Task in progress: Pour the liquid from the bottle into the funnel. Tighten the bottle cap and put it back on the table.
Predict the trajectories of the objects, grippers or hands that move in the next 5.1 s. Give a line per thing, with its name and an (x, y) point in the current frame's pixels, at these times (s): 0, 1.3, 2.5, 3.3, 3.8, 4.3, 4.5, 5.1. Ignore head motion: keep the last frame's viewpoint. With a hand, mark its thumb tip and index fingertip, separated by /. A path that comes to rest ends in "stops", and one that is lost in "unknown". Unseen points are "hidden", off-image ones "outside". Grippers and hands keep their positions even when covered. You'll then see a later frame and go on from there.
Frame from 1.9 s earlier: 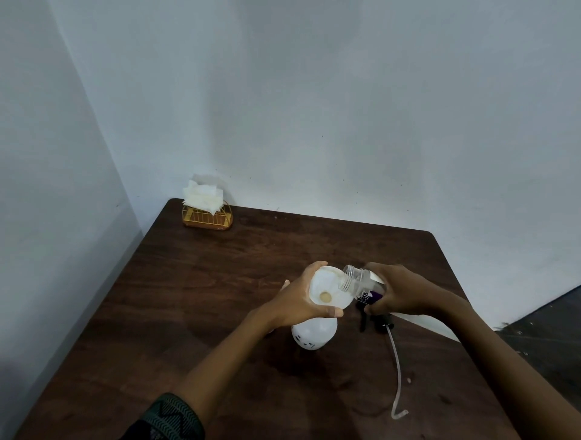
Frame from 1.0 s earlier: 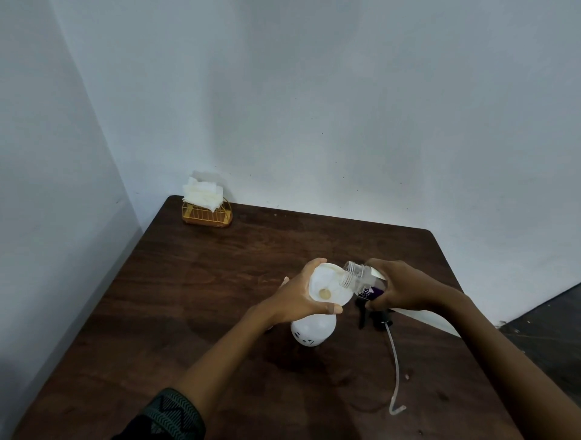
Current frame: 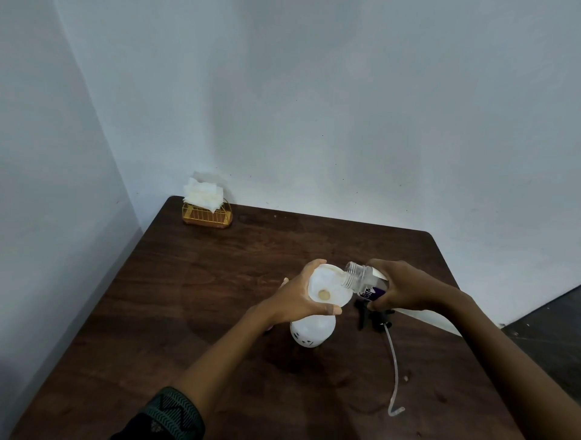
clear bottle with purple label: (408, 305) (408, 303) (391, 298) (419, 252) (409, 269) (415, 279) (412, 276) (416, 272)
purple bottle cap: hidden hidden hidden hidden (266, 318) (273, 279) (310, 202) (425, 207)
left hand: (344, 309)/(328, 260) (345, 310)/(329, 260) (343, 310)/(328, 260) (343, 310)/(328, 261) (271, 268)/(272, 254) (283, 285)/(271, 257) (327, 209)/(307, 192) (437, 221)/(418, 195)
right hand: (368, 306)/(366, 282) (366, 305)/(363, 279) (366, 288)/(362, 263) (429, 228)/(431, 215) (399, 253)/(401, 233) (403, 266)/(404, 243) (399, 264)/(400, 239) (387, 251)/(401, 221)

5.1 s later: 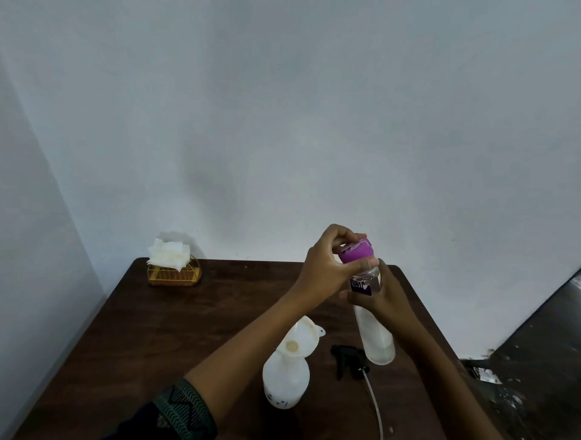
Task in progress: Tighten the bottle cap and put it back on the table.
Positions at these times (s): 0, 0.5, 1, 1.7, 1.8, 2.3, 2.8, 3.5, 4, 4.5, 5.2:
clear bottle with purple label: (369, 311) (378, 314) (373, 318) (373, 313) (372, 313) (366, 312) (367, 312) (369, 313) (381, 311) (396, 304) (381, 284)
purple bottle cap: (357, 251) (376, 247) (378, 248) (373, 244) (374, 244) (367, 242) (367, 242) (374, 248) (387, 247) (412, 238) (390, 234)
left hand: (376, 261)/(357, 238) (376, 258)/(372, 232) (368, 251)/(376, 233) (360, 245)/(367, 227) (350, 243)/(361, 230) (379, 252)/(363, 224) (384, 246)/(376, 226) (373, 239)/(373, 228) (399, 251)/(389, 231) (426, 245)/(412, 222) (413, 242)/(396, 206)
right hand: (339, 294)/(350, 263) (345, 280)/(366, 254) (345, 285)/(363, 255) (340, 273)/(368, 249) (344, 273)/(369, 250) (342, 274)/(360, 251) (341, 276)/(363, 248) (342, 275)/(366, 247) (358, 275)/(380, 250) (385, 268)/(394, 246) (366, 263)/(370, 237)

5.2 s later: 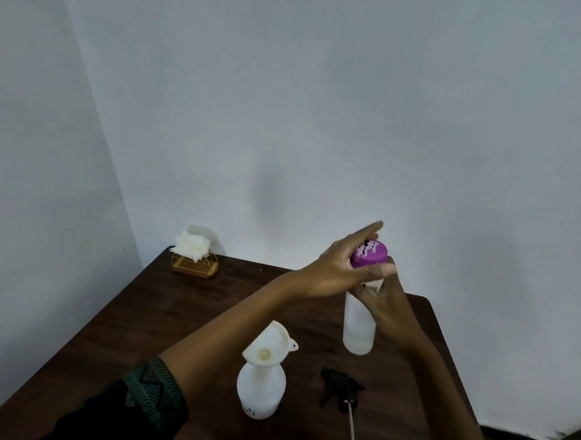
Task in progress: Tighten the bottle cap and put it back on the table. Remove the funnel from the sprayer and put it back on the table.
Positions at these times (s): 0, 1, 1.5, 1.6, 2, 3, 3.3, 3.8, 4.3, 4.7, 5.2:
clear bottle with purple label: (362, 308) (244, 253) (231, 250) stops
purple bottle cap: (369, 253) (246, 227) (230, 222) stops
left hand: (389, 265)/(384, 224) (163, 356)/(175, 311) (165, 355)/(176, 310) (165, 355)/(176, 310) (163, 355)/(175, 311) (248, 325)/(246, 326) (246, 330)/(244, 328) (247, 330)/(244, 336) (244, 332)/(241, 339) (243, 330)/(240, 336) (245, 327)/(240, 343)
right hand: (342, 281)/(355, 255) (236, 239)/(250, 220) (222, 237)/(236, 213) (221, 241)/(238, 210) (238, 256)/(250, 223) (293, 342)/(291, 339) (293, 340)/(291, 337) (293, 344)/(292, 340) (293, 343)/(290, 340) (292, 337)/(290, 333) (292, 336)/(290, 332)

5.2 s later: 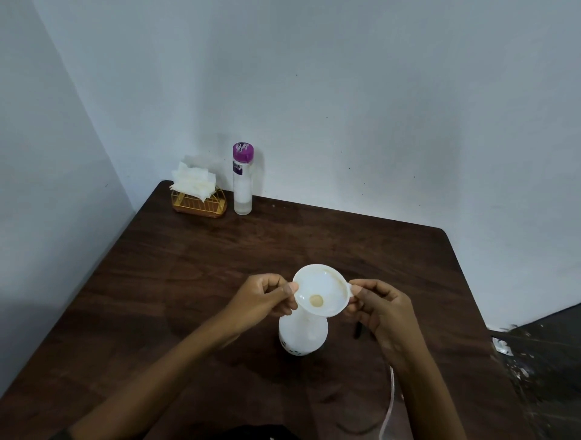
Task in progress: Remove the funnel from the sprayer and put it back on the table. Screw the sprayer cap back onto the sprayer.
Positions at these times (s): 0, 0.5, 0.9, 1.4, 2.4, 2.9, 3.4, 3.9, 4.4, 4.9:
white plastic funnel: (321, 290) (325, 284) (324, 288) (289, 206) (274, 210) stops
black sprayer cap with dip tube: (360, 329) (360, 329) (360, 329) (360, 329) (360, 329) (360, 329) (373, 318) (416, 213) (433, 217) (441, 241)
left hand: (297, 283)/(296, 300) (302, 273)/(299, 292) (299, 277)/(298, 297) (242, 235)/(248, 236) (204, 234)/(211, 234) (267, 263)/(274, 264) (297, 303)/(299, 294) (304, 294)/(306, 284) (309, 294)/(310, 295) (310, 304)/(309, 294)
right hand: (351, 289)/(347, 284) (357, 283)/(351, 281) (354, 287)/(349, 284) (308, 215)/(309, 212) (293, 215)/(290, 208) (369, 272)/(364, 267) (369, 328)/(383, 324) (403, 223)/(421, 203) (412, 216)/(436, 196) (427, 236)/(444, 217)

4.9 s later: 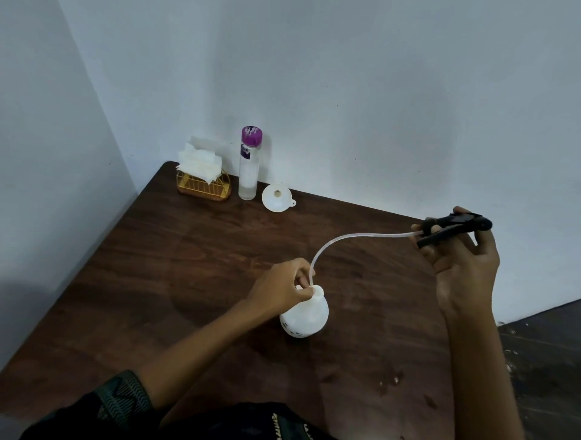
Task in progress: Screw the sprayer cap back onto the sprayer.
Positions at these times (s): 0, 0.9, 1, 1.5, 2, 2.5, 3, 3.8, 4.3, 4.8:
black sprayer cap with dip tube: (454, 226) (447, 220) (443, 221) (385, 239) (355, 250) (331, 266) (321, 280) (317, 284) stops
left hand: (315, 287)/(313, 278) (323, 274)/(326, 263) (322, 269)/(326, 267) (323, 279)/(326, 277) (324, 285)/(326, 280) (321, 295)/(322, 270) (316, 313)/(319, 277) (312, 299)/(316, 286) (314, 297)/(314, 287) (316, 295)/(317, 285)
right hand: (436, 225)/(452, 208) (434, 225)/(439, 196) (432, 226)/(435, 198) (377, 242)/(383, 214) (350, 255)/(357, 226) (327, 275)/(336, 249) (313, 290)/(325, 264) (304, 293)/(333, 261) (305, 292)/(336, 261) (309, 295)/(340, 257)

